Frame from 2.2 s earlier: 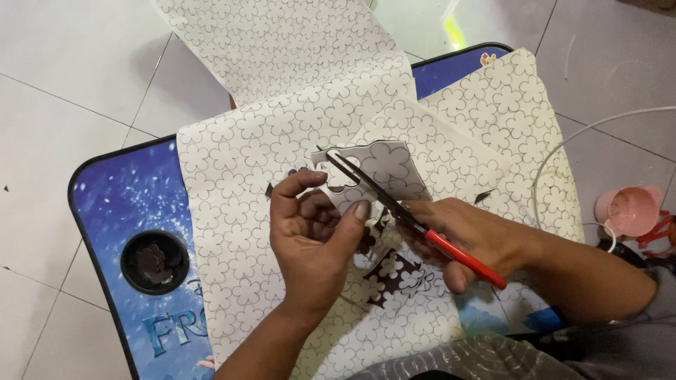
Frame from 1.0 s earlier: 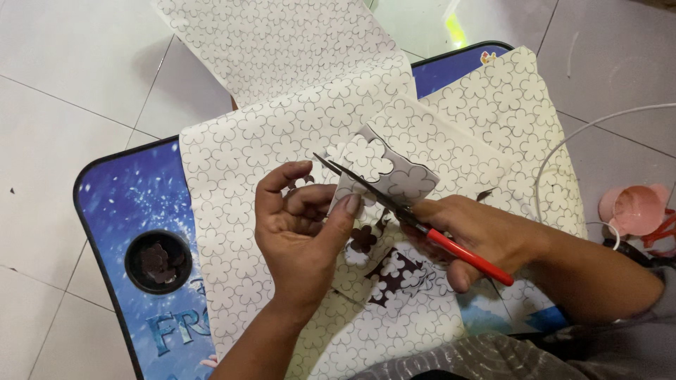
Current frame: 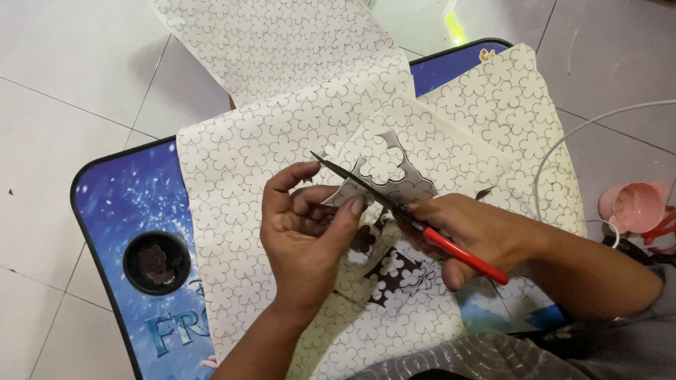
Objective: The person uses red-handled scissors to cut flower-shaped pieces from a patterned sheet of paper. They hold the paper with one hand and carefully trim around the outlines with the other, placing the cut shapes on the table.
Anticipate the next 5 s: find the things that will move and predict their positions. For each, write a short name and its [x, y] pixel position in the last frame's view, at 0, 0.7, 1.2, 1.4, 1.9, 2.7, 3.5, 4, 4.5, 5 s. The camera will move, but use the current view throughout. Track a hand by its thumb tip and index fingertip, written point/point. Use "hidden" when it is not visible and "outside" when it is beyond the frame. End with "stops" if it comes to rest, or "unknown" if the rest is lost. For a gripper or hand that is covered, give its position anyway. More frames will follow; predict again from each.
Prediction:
left hand: [353, 205]/[314, 166] [337, 197]/[289, 159] [346, 202]/[306, 166] [357, 207]/[335, 189] [381, 216]/[364, 203] [367, 211]/[352, 194] [367, 215]/[352, 199] [359, 212]/[338, 187] [356, 208]/[335, 190] [358, 214]/[336, 194]
right hand: [457, 282]/[421, 251] [457, 287]/[441, 253] [455, 278]/[420, 248] [459, 273]/[410, 246] [462, 277]/[391, 236] [461, 282]/[393, 244] [465, 283]/[400, 239] [466, 286]/[415, 250] stops

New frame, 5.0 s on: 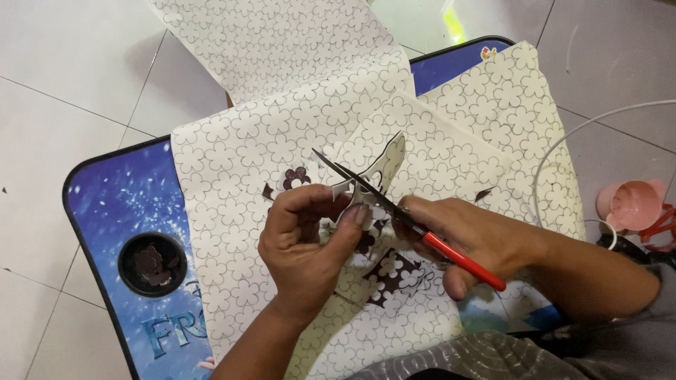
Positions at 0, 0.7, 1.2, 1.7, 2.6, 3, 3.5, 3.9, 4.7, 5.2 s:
flower-patterned paper piece: [362, 190] [351, 188] [344, 189] [351, 195] [347, 193] [341, 193] [335, 191] [334, 190] [365, 206] [361, 203]
left hand: [356, 213]/[334, 194] [342, 204]/[316, 179] [331, 197]/[299, 171] [359, 208]/[324, 173] [347, 204]/[312, 176] [338, 199]/[299, 175] [330, 196]/[291, 172] [331, 195]/[297, 172] [379, 215]/[363, 201] [365, 210]/[352, 198]
right hand: [459, 288]/[411, 246] [459, 288]/[414, 250] [457, 287]/[423, 255] [452, 287]/[417, 245] [458, 289]/[427, 249] [453, 290]/[431, 248] [450, 291]/[436, 249] [448, 287]/[432, 248] [462, 283]/[412, 247] [450, 286]/[412, 248]

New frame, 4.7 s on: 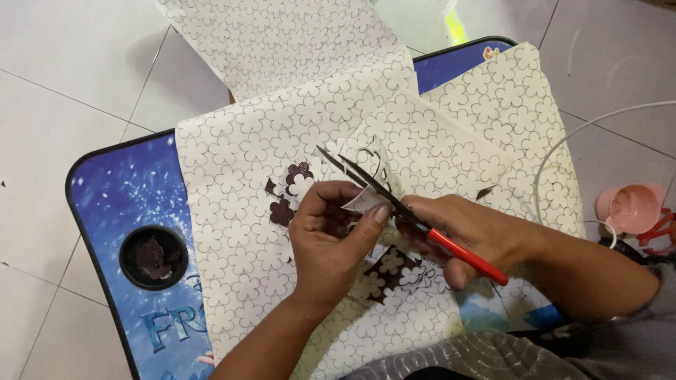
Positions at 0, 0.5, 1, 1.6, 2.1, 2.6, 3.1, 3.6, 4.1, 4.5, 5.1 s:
flower-patterned paper piece: [365, 202] [362, 199] [369, 202] [361, 202] [347, 204] [336, 195] [350, 195] [352, 194] [350, 190] [348, 184] [356, 193]
left hand: [379, 211]/[363, 197] [366, 206]/[353, 193] [368, 213]/[359, 198] [359, 209]/[353, 194] [346, 203]/[330, 184] [332, 193]/[314, 178] [350, 203]/[343, 184] [352, 204]/[344, 184] [347, 200]/[329, 176] [347, 198]/[318, 167] [357, 205]/[332, 179]
right hand: [463, 278]/[411, 243] [449, 281]/[412, 245] [455, 286]/[407, 243] [457, 286]/[420, 246] [457, 284]/[424, 248] [447, 281]/[422, 245] [448, 281]/[408, 239] [447, 283]/[416, 238] [449, 284]/[423, 241] [440, 277]/[420, 240] [446, 286]/[418, 239]

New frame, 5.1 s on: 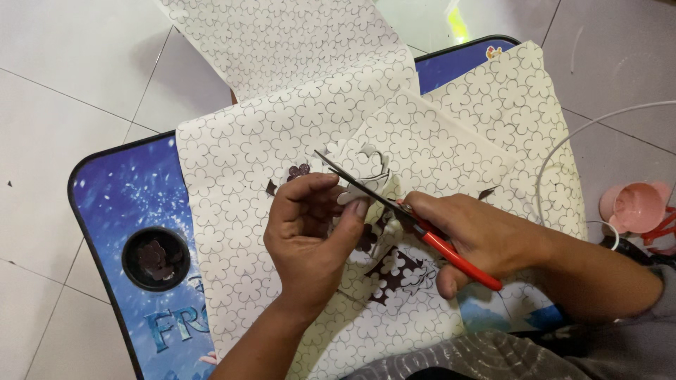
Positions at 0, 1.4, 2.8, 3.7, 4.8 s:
flower-patterned paper piece: [357, 194] [373, 197] [379, 204] [368, 198] [352, 198]
left hand: [358, 206]/[334, 180] [381, 212]/[366, 199] [369, 210]/[360, 197] [357, 203]/[343, 183] [352, 201]/[329, 177]
right hand: [447, 287]/[419, 240] [451, 283]/[408, 245] [457, 277]/[385, 228] [457, 272]/[406, 245] [445, 281]/[409, 247]

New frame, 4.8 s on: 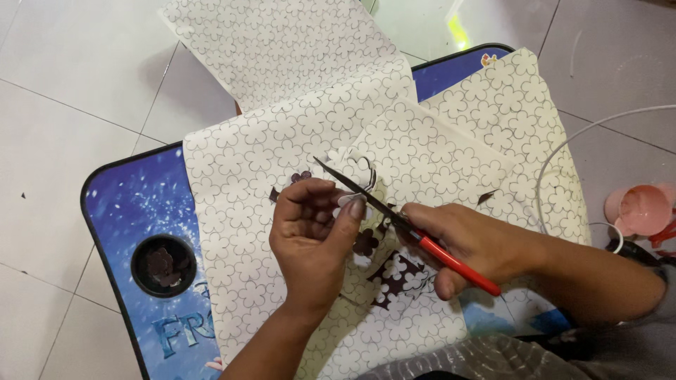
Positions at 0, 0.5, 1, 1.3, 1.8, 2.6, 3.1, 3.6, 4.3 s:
left hand: [354, 207]/[332, 184] [360, 214]/[337, 189] [354, 211]/[328, 183] [344, 206]/[315, 179] [360, 215]/[326, 179] [357, 212]/[322, 176] [347, 206]/[307, 171] [358, 213]/[323, 175] [358, 216]/[325, 179]
right hand: [447, 286]/[412, 252] [447, 291]/[416, 253] [452, 292]/[423, 254] [452, 293]/[429, 256] [448, 292]/[409, 247] [452, 293]/[428, 251] [453, 292]/[429, 251] [447, 292]/[413, 247] [450, 292]/[419, 248]

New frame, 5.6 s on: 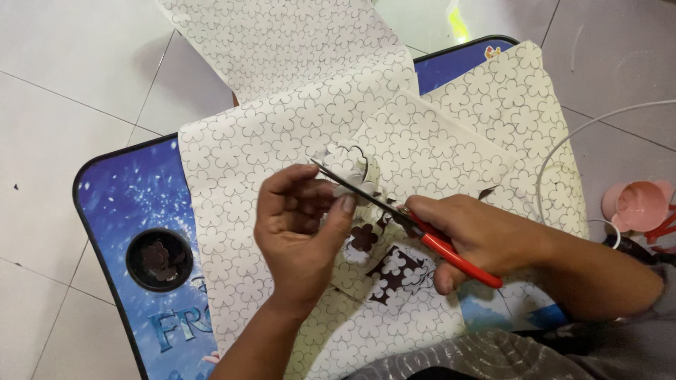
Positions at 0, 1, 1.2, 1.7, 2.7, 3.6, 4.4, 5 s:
red-handled scissors: [411, 227] [415, 229] [414, 230] [417, 228] [413, 230] [414, 185] stops
flower-patterned paper piece: [350, 192] [378, 205] [374, 203] [381, 206] [357, 202] [330, 161] [330, 161] [320, 160]
left hand: [347, 202]/[316, 172] [387, 217]/[376, 216] [380, 216]/[367, 203] [373, 214]/[366, 201] [350, 210]/[352, 203] [325, 174]/[306, 147] [320, 170]/[301, 143] [310, 168]/[303, 155]
right hand: [447, 287]/[425, 242] [444, 289]/[411, 249] [442, 291]/[414, 247] [449, 285]/[402, 242] [450, 288]/[426, 246] [436, 214]/[423, 218] [440, 219]/[425, 220] [440, 224]/[423, 223]

